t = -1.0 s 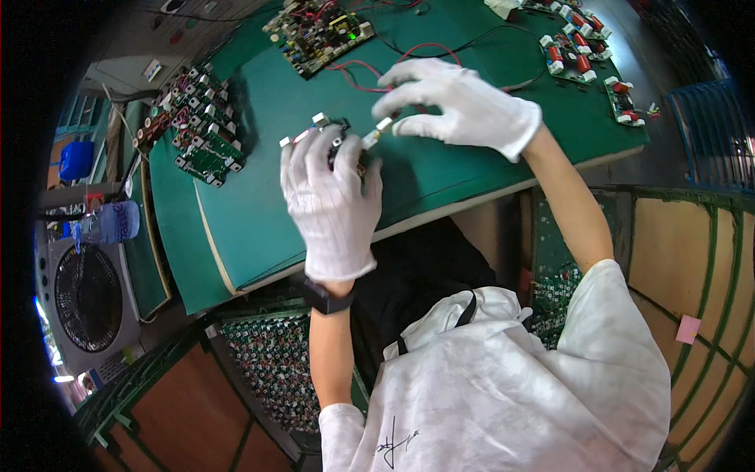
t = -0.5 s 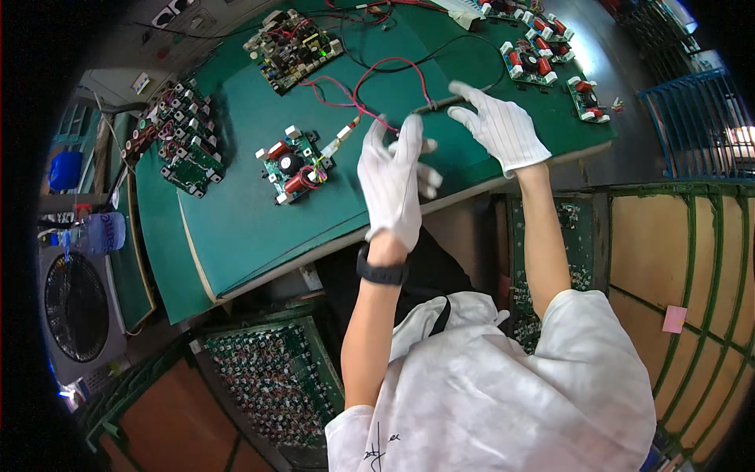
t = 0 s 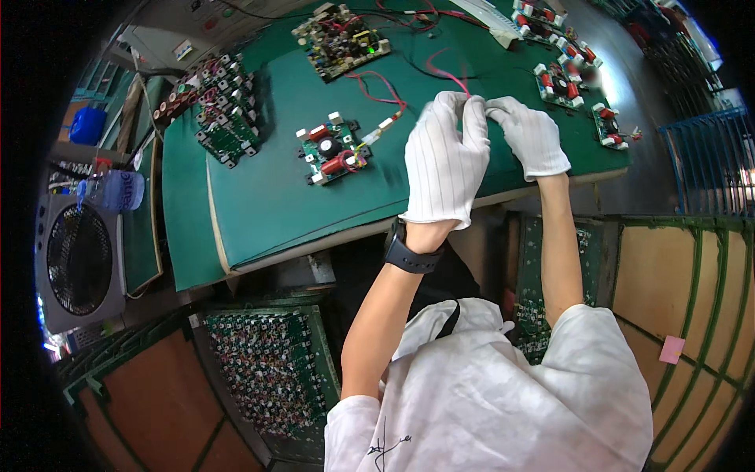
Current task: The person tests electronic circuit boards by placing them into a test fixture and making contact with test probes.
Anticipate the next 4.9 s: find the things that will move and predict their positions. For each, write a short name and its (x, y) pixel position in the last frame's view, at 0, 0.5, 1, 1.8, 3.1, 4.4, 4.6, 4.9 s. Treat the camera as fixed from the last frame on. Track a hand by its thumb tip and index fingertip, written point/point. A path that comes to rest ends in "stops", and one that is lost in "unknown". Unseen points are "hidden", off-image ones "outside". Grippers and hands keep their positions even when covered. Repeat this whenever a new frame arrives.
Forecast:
test probe with red lead: (468, 97) (279, 140) (295, 151) (319, 155) (307, 159) (301, 161) (314, 164) (309, 156)
gray test probe with black lead: (491, 110) (385, 79) (322, 92) (339, 75) (325, 86) (259, 111) (257, 117) (259, 110)
left hand: (475, 104)/(459, 105) (293, 145)/(293, 131) (302, 157)/(300, 147) (320, 165)/(315, 158) (313, 166)/(307, 159) (304, 167)/(297, 165) (318, 169)/(312, 166) (306, 163)/(299, 161)
right hand: (486, 118)/(485, 103) (425, 49)/(440, 27) (382, 74)/(378, 72) (385, 106)/(379, 107) (374, 117)/(374, 121) (309, 142)/(310, 131) (325, 146)/(320, 134) (319, 134)/(313, 127)

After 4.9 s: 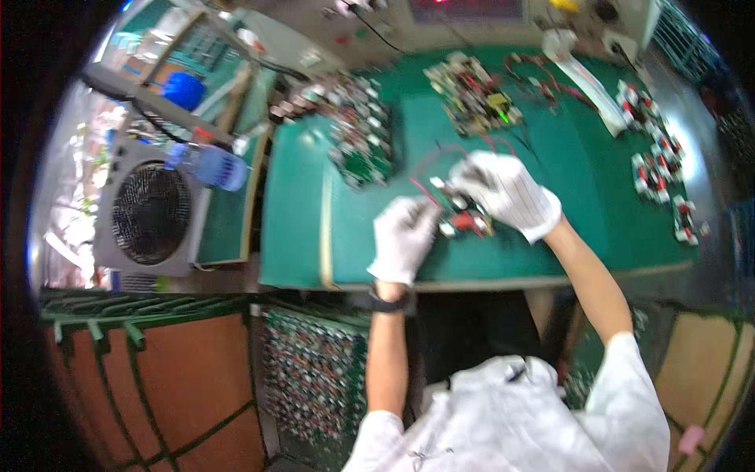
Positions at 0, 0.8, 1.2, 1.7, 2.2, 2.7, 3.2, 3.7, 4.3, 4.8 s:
test probe with red lead: (436, 205) (441, 214) (434, 206) (435, 207) (435, 207) (436, 207) (434, 206) (435, 207) (437, 208) (574, 194)
gray test probe with black lead: (462, 184) (462, 191) (453, 186) (455, 186) (455, 185) (454, 186) (452, 184) (453, 184) (457, 186) (565, 161)
right hand: (460, 193)/(455, 185) (454, 211)/(457, 197) (449, 210)/(455, 196) (449, 211)/(454, 195) (449, 210)/(454, 194) (448, 207)/(451, 198) (448, 206)/(454, 196) (448, 211)/(453, 195) (452, 208)/(458, 197) (565, 143)/(559, 148)

